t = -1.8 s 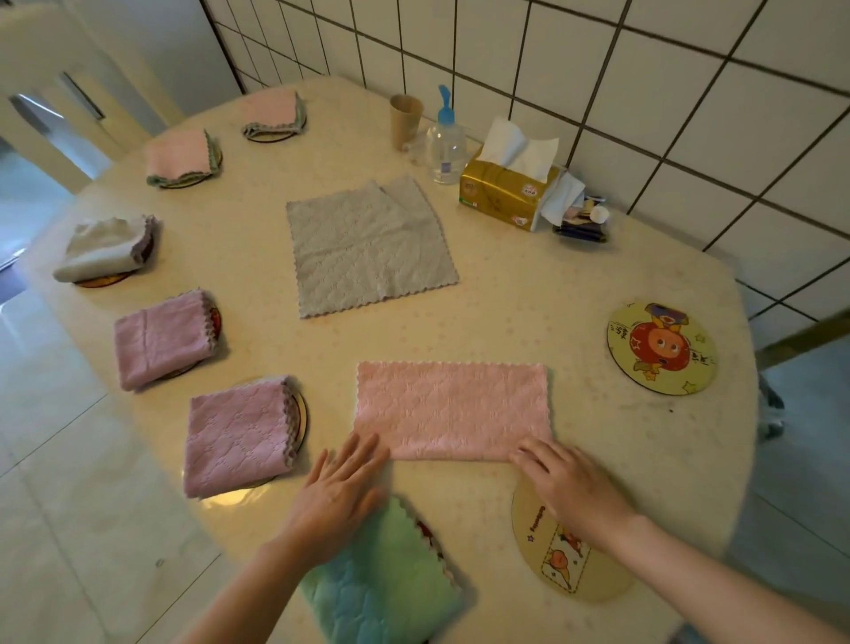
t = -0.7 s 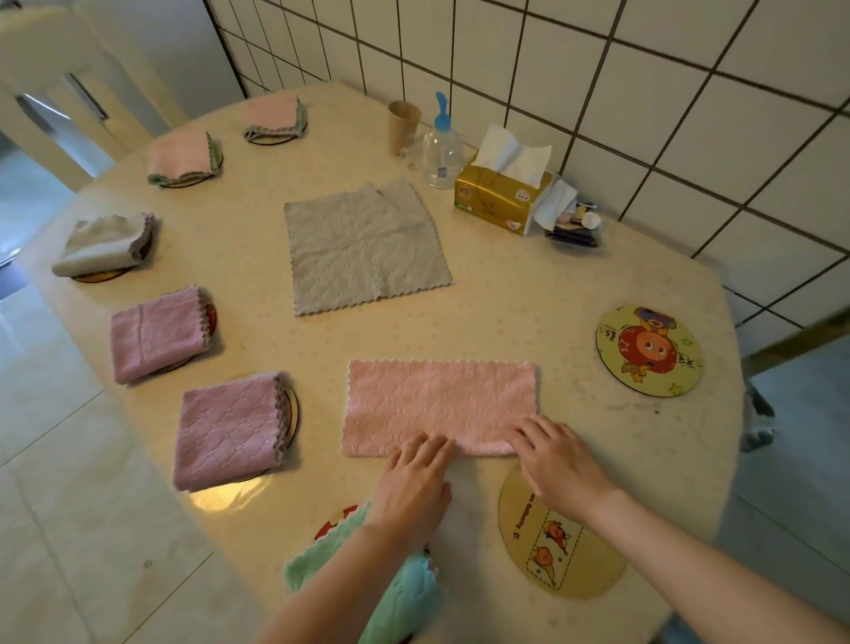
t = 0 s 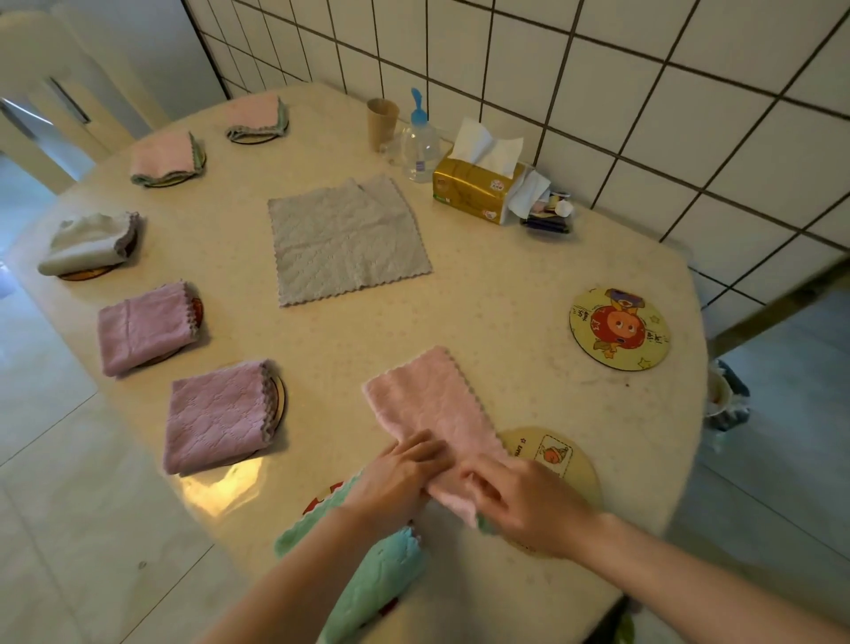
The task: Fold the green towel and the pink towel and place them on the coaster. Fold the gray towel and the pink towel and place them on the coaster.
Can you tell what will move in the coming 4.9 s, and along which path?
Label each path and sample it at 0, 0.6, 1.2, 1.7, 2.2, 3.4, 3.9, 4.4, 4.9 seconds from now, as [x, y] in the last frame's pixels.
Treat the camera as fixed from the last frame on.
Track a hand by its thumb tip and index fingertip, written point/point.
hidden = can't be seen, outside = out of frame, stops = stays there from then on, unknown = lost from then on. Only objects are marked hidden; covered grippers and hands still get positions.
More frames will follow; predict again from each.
pink towel with green underside: [438, 425] [438, 421] [429, 410] [429, 414] [434, 425] [533, 489] [556, 495] stops
left hand: [440, 483]/[459, 452] [417, 440]/[417, 461] [390, 414]/[391, 413] [390, 418]/[383, 375] [387, 392]/[378, 386] [489, 517]/[480, 504] [400, 409]/[404, 391] [288, 302]/[304, 275] [284, 307]/[296, 292]
right hand: [469, 483]/[462, 478] [485, 438]/[460, 418] [453, 383]/[459, 392] [443, 397]/[469, 389] [452, 408]/[470, 409] [567, 455]/[578, 451] [513, 354]/[504, 349] [436, 281]/[413, 264] [420, 273]/[403, 261]

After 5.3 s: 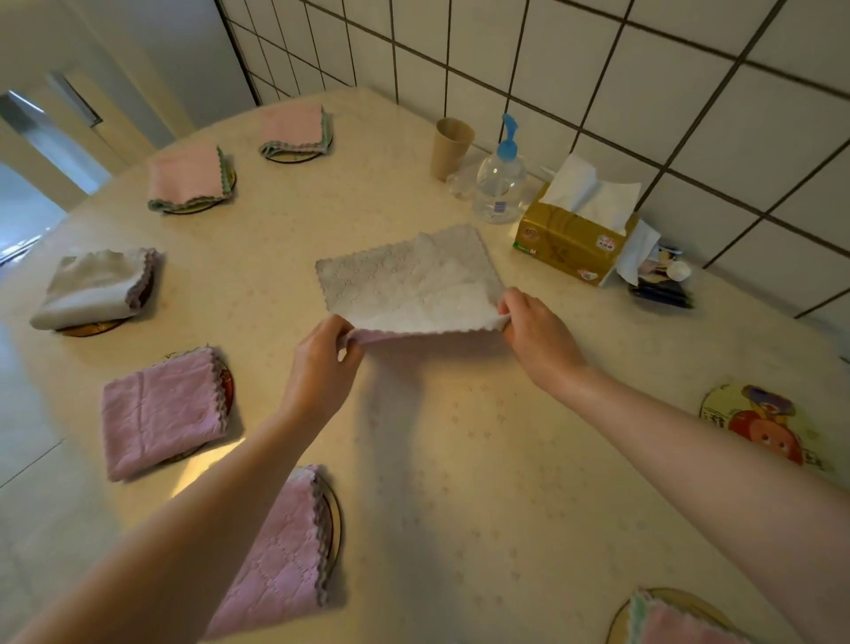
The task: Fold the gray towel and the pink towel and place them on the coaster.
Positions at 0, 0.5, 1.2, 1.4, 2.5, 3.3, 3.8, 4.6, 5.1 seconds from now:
two-sided gray and mauve towel: [414, 288] [491, 473] [500, 510] [491, 497] [499, 494] [492, 494] [496, 499] [529, 571] [505, 511]
left hand: [351, 340]/[350, 345] [406, 560]/[417, 552] [387, 509]/[381, 526] [389, 469]/[381, 494] [406, 482]/[397, 453] [419, 603]/[422, 551] [489, 636]/[498, 554] outside/[562, 618] [473, 511]/[482, 517]
right hand: [513, 317]/[506, 320] [645, 602]/[611, 567] [639, 507]/[643, 519] [609, 467]/[606, 453] [600, 462]/[594, 434] [640, 568]/[570, 538] [616, 542]/[583, 538] [621, 625]/[564, 602] [549, 497]/[543, 506]

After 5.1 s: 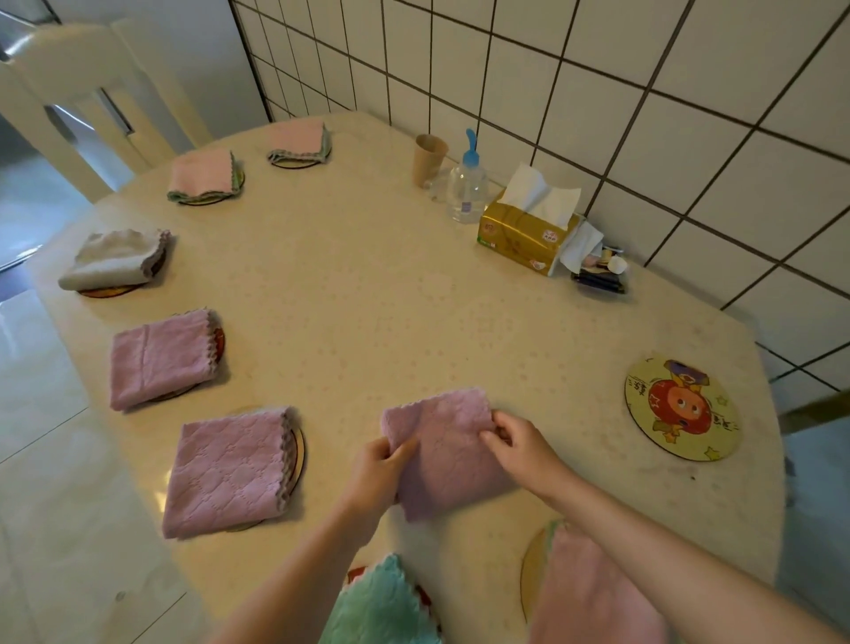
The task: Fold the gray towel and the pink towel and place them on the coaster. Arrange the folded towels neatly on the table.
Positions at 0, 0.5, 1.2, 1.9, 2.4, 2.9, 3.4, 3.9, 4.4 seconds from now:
pink towel with green underside: [592, 595] [592, 595] [592, 595] [592, 595] [592, 595] [592, 595] [584, 615] [589, 611] [594, 611]
two-sided gray and mauve towel: [448, 451] [448, 453] [439, 462] [633, 412] [695, 406] [684, 406] [683, 403] [695, 394] [691, 403]
left hand: [415, 441]/[424, 449] [419, 470]/[409, 419] [404, 434]/[403, 429] [601, 438]/[592, 390] [680, 444]/[639, 383] [592, 454]/[589, 414] [536, 575]/[532, 571] [561, 585]/[543, 578] [583, 603]/[577, 583]
right hand: [481, 434]/[474, 439] [472, 424]/[484, 429] [474, 477]/[491, 477] [664, 375]/[675, 363] [715, 364]/[738, 357] [730, 384]/[755, 384] [711, 390]/[726, 398] [715, 401]/[710, 390] [717, 414]/[709, 400]

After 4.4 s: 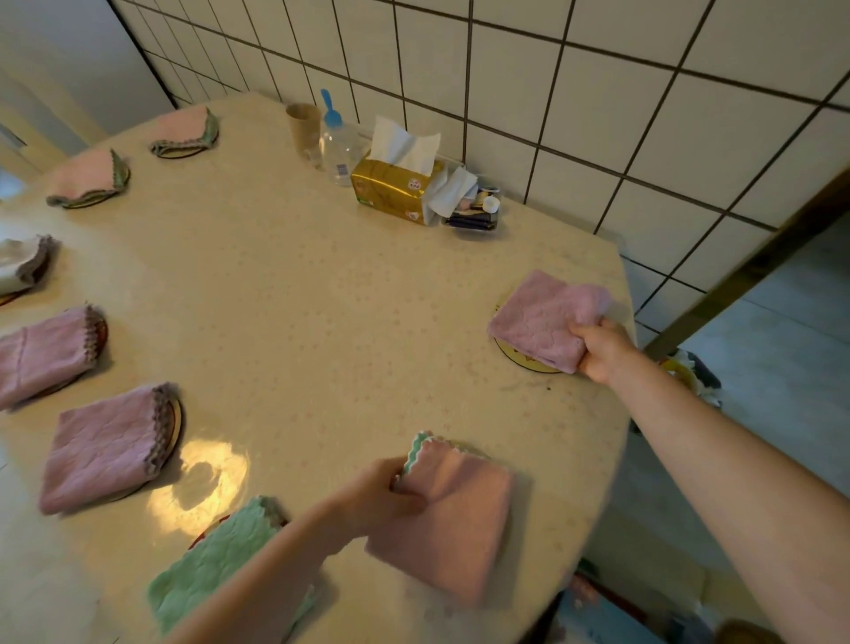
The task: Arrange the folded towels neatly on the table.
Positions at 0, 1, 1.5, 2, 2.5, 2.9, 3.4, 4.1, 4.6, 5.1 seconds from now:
pink towel with green underside: [444, 515] [470, 492] stops
two-sided gray and mauve towel: [547, 320] [566, 316] stops
mint green towel: [223, 568] [223, 568] [234, 598] [243, 593] [218, 577] [234, 589] [256, 584] [285, 567] stops
mauve quilted towel: [106, 446] [106, 446] [127, 441] [116, 445] [112, 433] [133, 434] [112, 437] stops
left hand: [421, 507]/[424, 492] [271, 469]/[270, 456] [52, 466]/[40, 457] [79, 466]/[69, 479] [64, 450]/[88, 424] [90, 437]/[106, 421] [78, 431]/[86, 412] [24, 404]/[34, 388] outside outside
right hand: [567, 326]/[566, 315] [476, 363]/[486, 345] [245, 537]/[276, 514] [230, 563]/[279, 543] [214, 558]/[228, 537] [235, 608]/[241, 580] [250, 596]/[269, 576] [210, 489]/[229, 461] [60, 336]/[83, 329] [68, 330]/[94, 329]

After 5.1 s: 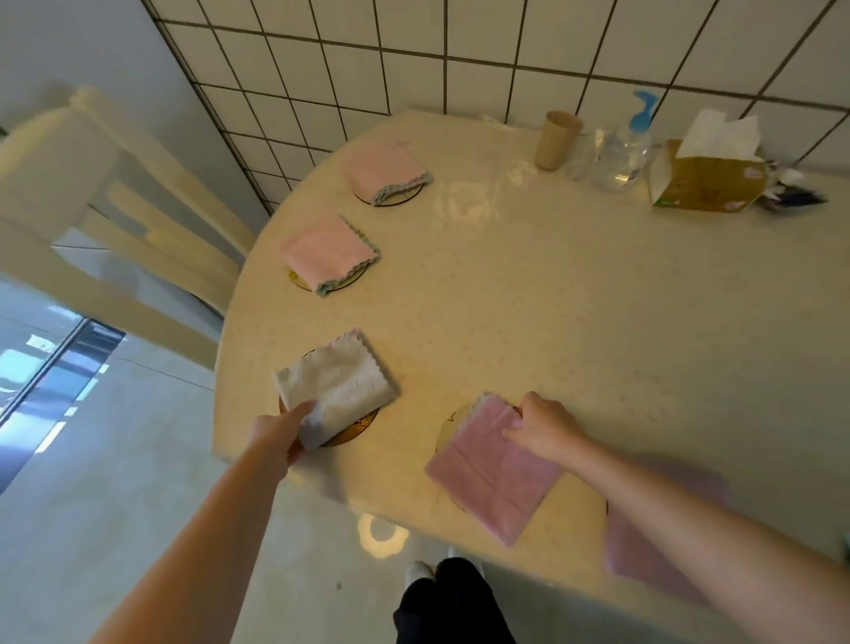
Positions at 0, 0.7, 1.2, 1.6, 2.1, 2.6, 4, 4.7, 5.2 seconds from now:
mauve creased towel: [495, 466] [494, 449] [495, 455] [493, 455] [509, 439] stops
pink folded towel with green edging: [386, 171] [386, 171] [386, 171] [386, 171] [386, 171] [386, 171] [386, 176] [374, 164] [369, 165]
left hand: [317, 399]/[300, 425] [312, 383]/[322, 374] [297, 385]/[303, 380] [288, 366]/[283, 368] [263, 298]/[266, 305] [297, 189]/[301, 191] [369, 164]/[375, 162] [346, 170]/[344, 156] [322, 215]/[328, 207]
right hand: [503, 429]/[524, 419] [526, 450]/[517, 439] [526, 453]/[535, 457] [529, 453]/[560, 436] [451, 336]/[457, 319] [342, 226]/[353, 224] [344, 244]/[345, 241] [355, 241]/[371, 248] [358, 253]/[370, 257]

